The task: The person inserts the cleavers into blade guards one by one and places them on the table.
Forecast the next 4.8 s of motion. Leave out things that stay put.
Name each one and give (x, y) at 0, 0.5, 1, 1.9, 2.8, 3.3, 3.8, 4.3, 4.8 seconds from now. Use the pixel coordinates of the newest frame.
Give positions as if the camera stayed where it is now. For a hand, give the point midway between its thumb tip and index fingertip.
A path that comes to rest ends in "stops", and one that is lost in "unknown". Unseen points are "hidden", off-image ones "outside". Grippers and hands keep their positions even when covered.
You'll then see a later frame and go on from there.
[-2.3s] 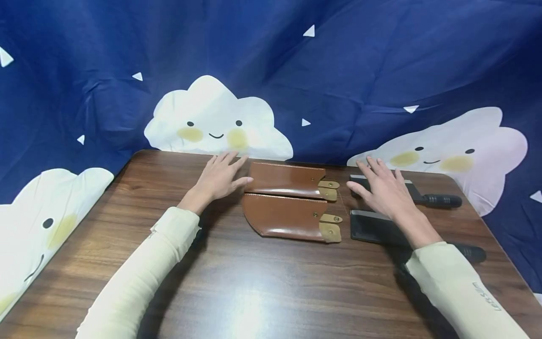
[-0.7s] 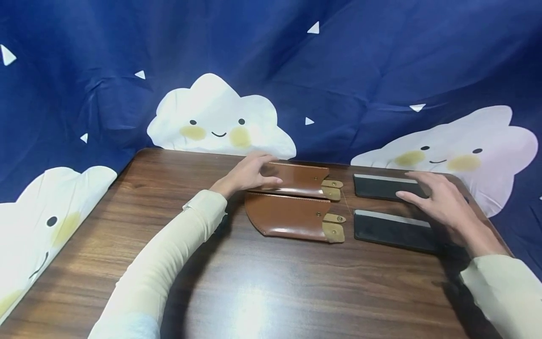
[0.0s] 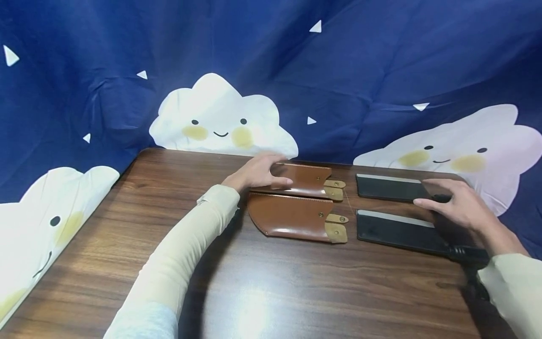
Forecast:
black cleaver with silver edge: (406, 190) (406, 190) (406, 190) (411, 189) (416, 188) (405, 173) (394, 171) stops
left hand: (295, 171) (302, 174) (302, 178) (302, 180) (297, 174) stops
right hand: (425, 191) (435, 195) (441, 197) (442, 200) (444, 204) (437, 196) (423, 192) (418, 189) (416, 190)

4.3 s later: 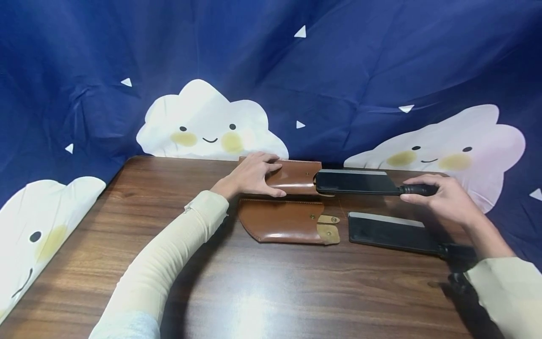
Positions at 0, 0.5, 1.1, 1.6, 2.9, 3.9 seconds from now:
black cleaver with silver edge: (372, 184) (369, 184) (363, 183) (357, 183) (349, 183) (343, 183)
right hand: (407, 189) (405, 190) (396, 189) (389, 191) (376, 188) (365, 187)

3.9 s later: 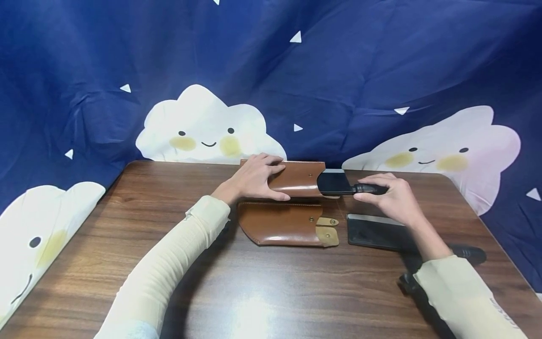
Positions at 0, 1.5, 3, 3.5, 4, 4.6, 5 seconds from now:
right hand: (363, 188) (352, 188) (345, 185) (342, 186) (335, 184) stops

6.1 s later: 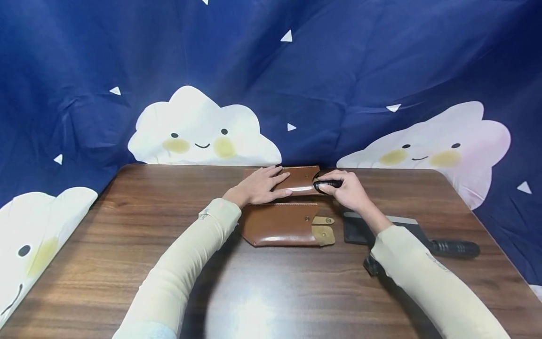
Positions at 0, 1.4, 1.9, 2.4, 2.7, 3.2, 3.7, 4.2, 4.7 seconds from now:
rectangular brown leather blade guard: (289, 181) (287, 185) (276, 183) stops
black cleaver with silver edge: (409, 231) (409, 231) (409, 231) (409, 231) (409, 231) (409, 231) (409, 231) (390, 238) (392, 238)
left hand: (296, 183) (296, 185) (285, 195) (284, 211) (283, 215) (282, 224) (280, 227) (280, 227) (279, 220)
right hand: (324, 183) (329, 181) (348, 185) (376, 208) (397, 216) (420, 221) (440, 231) (439, 240) (439, 240)

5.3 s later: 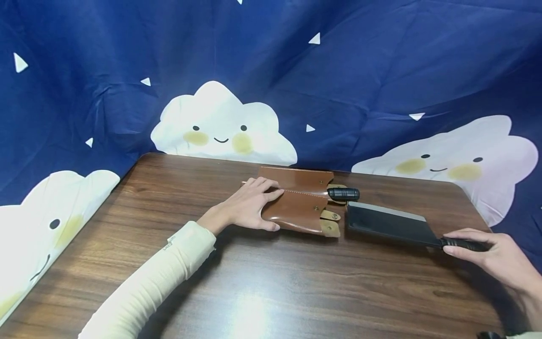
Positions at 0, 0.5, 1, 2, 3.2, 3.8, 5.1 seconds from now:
curved brown leather blade guard: (290, 210) (290, 203) (289, 204) hidden (293, 205) (293, 204) (299, 202)
black cleaver with silver edge: (411, 229) (412, 224) (410, 223) (391, 219) (383, 215) (374, 214) (358, 213)
right hand: (450, 240) (447, 234) (444, 233) (423, 227) (407, 223) (398, 221) (373, 215)

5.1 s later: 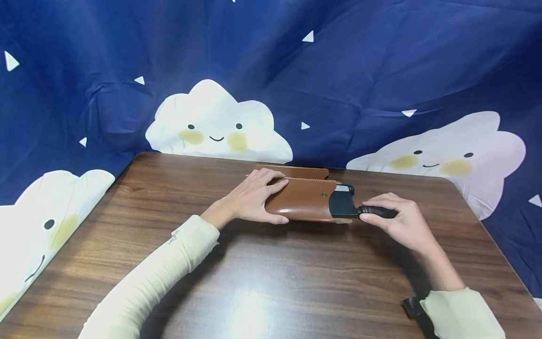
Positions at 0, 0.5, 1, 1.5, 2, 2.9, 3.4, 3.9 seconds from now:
curved brown leather blade guard: (295, 199) (295, 198) (297, 200) (295, 197) (294, 196) (294, 205) (293, 213) hidden
black cleaver with silver edge: (350, 207) (348, 207) (346, 207) (342, 204) (342, 202) (340, 212) (340, 219) (337, 225)
right hand: (367, 211) (364, 210) (362, 210) (357, 206) (357, 204) (353, 213) (353, 219) (350, 225)

